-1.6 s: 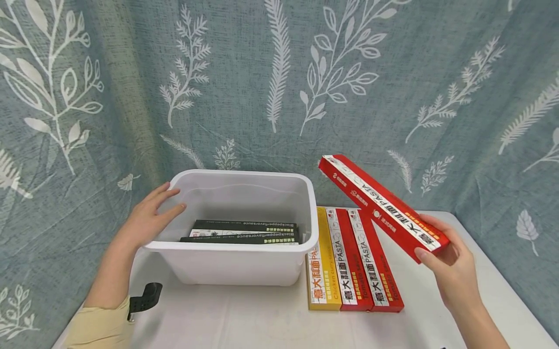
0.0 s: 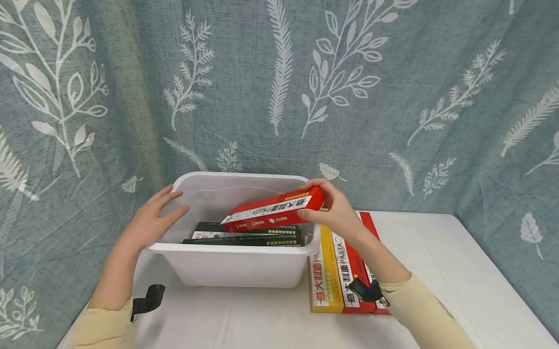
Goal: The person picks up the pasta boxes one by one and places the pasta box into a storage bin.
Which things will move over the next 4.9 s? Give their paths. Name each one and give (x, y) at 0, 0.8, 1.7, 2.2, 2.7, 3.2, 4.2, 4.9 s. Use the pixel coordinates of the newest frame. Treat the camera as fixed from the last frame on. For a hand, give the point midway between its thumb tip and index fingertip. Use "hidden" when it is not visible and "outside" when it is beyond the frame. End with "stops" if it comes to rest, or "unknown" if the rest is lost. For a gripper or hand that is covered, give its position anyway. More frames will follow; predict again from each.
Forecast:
red pasta box: (274, 210) (246, 223) stops
red pasta box: (370, 233) (370, 233) (370, 233) (370, 233) (370, 233) (371, 256) stops
right hand: (289, 198) (284, 187) (332, 213) (354, 237) (363, 256) (365, 275) (366, 279) (370, 278)

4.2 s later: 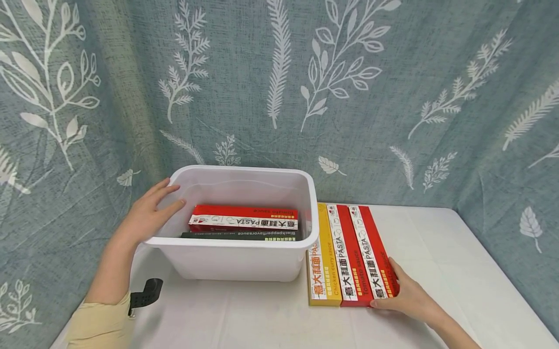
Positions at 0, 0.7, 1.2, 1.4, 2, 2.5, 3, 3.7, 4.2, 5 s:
red pasta box: (373, 252) (376, 251) (382, 246) (384, 243) (388, 233) (374, 214) (343, 204) (283, 217) (268, 220) (230, 212)
right hand: (366, 275) (370, 274) (379, 262) (383, 258) (392, 245) (384, 230) (363, 217) (322, 207) (300, 195) (289, 198)

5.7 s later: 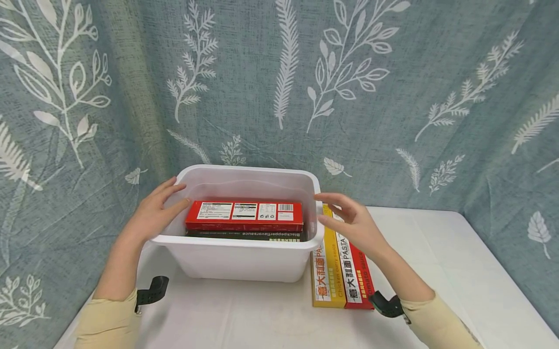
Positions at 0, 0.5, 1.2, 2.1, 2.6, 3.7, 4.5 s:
red pasta box: (352, 258) (352, 258) (352, 258) (353, 252) (352, 252) (354, 253) (367, 242)
right hand: (306, 206) (322, 213) (343, 239) (342, 270) (341, 271) (343, 273) (365, 254)

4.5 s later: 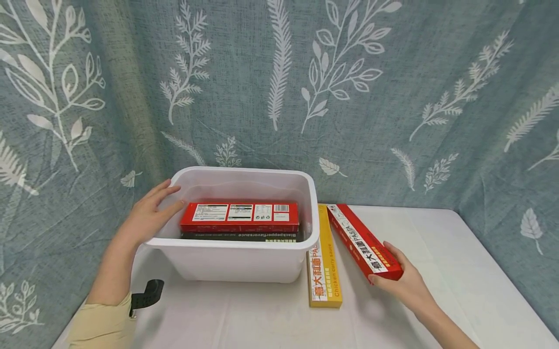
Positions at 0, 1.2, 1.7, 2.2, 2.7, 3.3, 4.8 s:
red pasta box: (363, 242) (383, 205) (357, 193) (301, 200) (276, 214) (260, 217) (236, 230)
right hand: (362, 254) (410, 212) (395, 199) (337, 194) (307, 195) (281, 195) (321, 219)

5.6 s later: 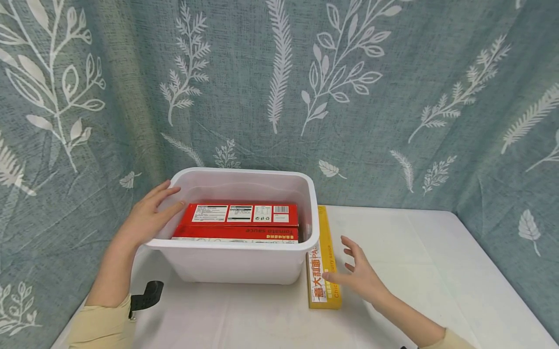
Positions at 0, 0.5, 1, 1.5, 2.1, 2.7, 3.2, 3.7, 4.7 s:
yellow pasta box: (322, 255) (322, 255) (322, 254) (322, 254) (330, 249) (341, 246) (346, 237) (354, 205) (288, 215)
right hand: (320, 251) (314, 267) (310, 272) (309, 272) (323, 267) (337, 257) (349, 246) (364, 226) (312, 213)

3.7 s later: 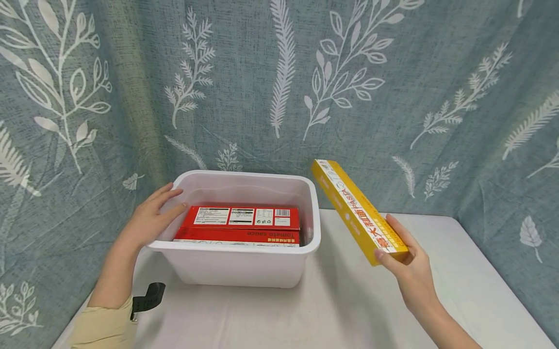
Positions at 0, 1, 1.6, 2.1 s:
yellow pasta box: (355, 209) (291, 217) (278, 208) (258, 202)
right hand: (365, 230) (314, 217) (305, 195) (291, 186)

